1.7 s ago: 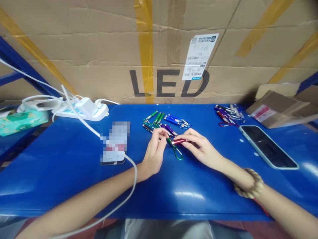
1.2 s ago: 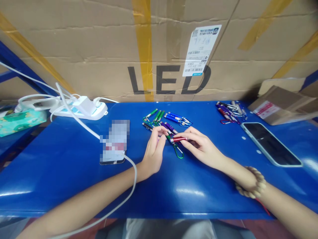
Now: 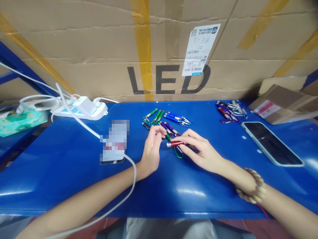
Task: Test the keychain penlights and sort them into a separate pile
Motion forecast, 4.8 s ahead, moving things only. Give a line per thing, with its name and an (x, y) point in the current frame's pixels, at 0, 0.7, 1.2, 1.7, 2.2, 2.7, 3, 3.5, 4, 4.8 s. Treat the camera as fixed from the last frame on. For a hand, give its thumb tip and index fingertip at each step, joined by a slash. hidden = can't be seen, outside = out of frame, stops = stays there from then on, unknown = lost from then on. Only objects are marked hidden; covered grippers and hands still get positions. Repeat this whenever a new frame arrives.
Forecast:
red keychain penlight: (175, 143) (177, 145) (177, 146) (178, 144) (177, 147) (178, 147) (179, 147) (200, 117) (215, 120) (218, 113)
right hand: (180, 146)/(171, 141) (181, 146)/(171, 144) (179, 150)/(171, 146) (180, 147)/(173, 144) (182, 147)/(172, 145) (177, 152)/(173, 147) (180, 147)/(176, 147) (202, 120)/(202, 119) (209, 121)/(209, 118) (174, 152)/(167, 142)

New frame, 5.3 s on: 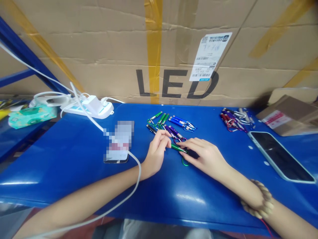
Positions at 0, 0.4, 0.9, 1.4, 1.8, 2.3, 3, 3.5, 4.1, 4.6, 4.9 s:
green keychain penlight: (176, 147) (176, 148) (176, 147) (176, 148) (176, 150) (176, 153) (180, 151) (183, 149) (182, 148) (183, 146) (183, 150)
left hand: (167, 136)/(170, 139) (167, 136)/(170, 139) (168, 139)/(171, 139) (169, 139)/(172, 140) (168, 141)/(172, 141) (169, 142)/(172, 141) (176, 141)/(172, 142) (176, 142)/(172, 140) (178, 143)/(174, 143) (179, 142)/(174, 141) (179, 145)/(175, 143)
right hand: (182, 151)/(178, 146) (184, 152)/(179, 147) (185, 153)/(180, 148) (184, 154)/(178, 148) (181, 157)/(175, 149) (182, 159)/(179, 155) (178, 153)/(180, 150) (178, 152)/(172, 149) (180, 150)/(176, 147) (181, 149)/(177, 146) (180, 154)/(173, 150)

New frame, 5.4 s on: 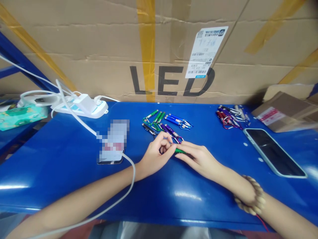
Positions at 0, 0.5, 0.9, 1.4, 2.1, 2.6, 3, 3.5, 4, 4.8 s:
green keychain penlight: (178, 151) (174, 155) (174, 155) stops
left hand: (175, 145)/(171, 144) (168, 139)/(172, 146) (166, 137)/(171, 145) (169, 139)/(173, 148) (170, 139)/(172, 150) (170, 139)/(172, 150) (170, 139)/(171, 149) (169, 139)/(171, 152) stops
right hand: (177, 155)/(170, 148) (173, 160)/(167, 154) (172, 158)/(167, 153) (172, 160)/(168, 153) (174, 157)/(169, 153) (172, 159)/(167, 153) (173, 158)/(167, 152) (174, 161)/(168, 153) (173, 159)/(171, 154) (175, 158)/(170, 152)

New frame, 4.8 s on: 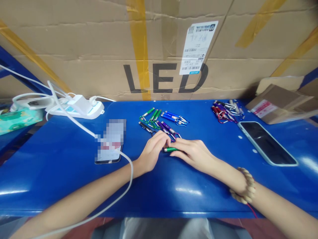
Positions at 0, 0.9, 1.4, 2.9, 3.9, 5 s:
green keychain penlight: (171, 149) (172, 150) (170, 150) (210, 110) stops
purple keychain penlight: (166, 126) (166, 126) (166, 126) (166, 126) (177, 133) (177, 149)
left hand: (165, 136)/(167, 148) (167, 137)/(169, 149) (166, 136)/(168, 149) (164, 136)/(164, 138) (164, 136)/(165, 139) (173, 145)/(172, 145)
right hand: (171, 154)/(166, 149) (170, 155)/(169, 151) (171, 154)/(166, 150) (210, 117)/(206, 116) (182, 136)/(180, 131) (175, 152)/(177, 151)

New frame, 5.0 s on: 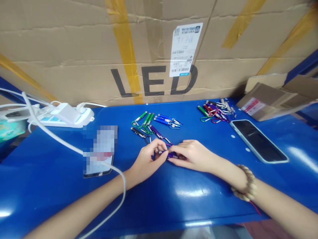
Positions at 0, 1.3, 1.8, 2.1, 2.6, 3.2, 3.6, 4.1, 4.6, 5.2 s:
left hand: (166, 151)/(165, 151) (165, 151)/(162, 158) (165, 149)/(166, 149) (166, 148)/(166, 149) (155, 139)/(160, 144) (154, 139)/(160, 144) (155, 139)/(160, 145) (167, 151)/(164, 146) (161, 143)/(165, 141) (165, 147)/(166, 145)
right hand: (169, 158)/(171, 156) (169, 159)/(171, 156) (169, 161)/(170, 157) (169, 161)/(170, 158) (170, 159)/(164, 154) (170, 157)/(164, 153) (170, 157)/(165, 155) (169, 155)/(161, 146) (168, 154)/(161, 148) (168, 152)/(161, 146)

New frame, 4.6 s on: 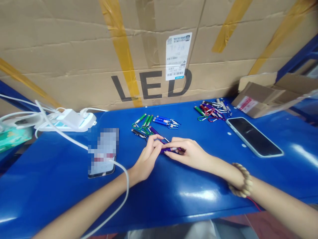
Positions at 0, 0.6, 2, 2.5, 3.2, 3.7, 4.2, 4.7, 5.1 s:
purple keychain penlight: (167, 149) (168, 148) (159, 138) (157, 138) (157, 150) (154, 147) (156, 149) (159, 144) (159, 142)
left hand: (160, 142)/(164, 140) (164, 145)/(165, 144) (154, 136)/(157, 136) (153, 137)/(157, 136) (165, 148)/(165, 137) (161, 144)/(163, 135) (164, 147)/(168, 141) (156, 140)/(166, 142) (157, 140)/(161, 142)
right hand: (167, 152)/(160, 148) (167, 150)/(160, 146) (171, 141)/(166, 134) (171, 139)/(169, 135) (170, 143)/(165, 133) (172, 141)/(163, 139) (165, 152)/(160, 146) (167, 146)/(168, 153) (168, 141)/(172, 152)

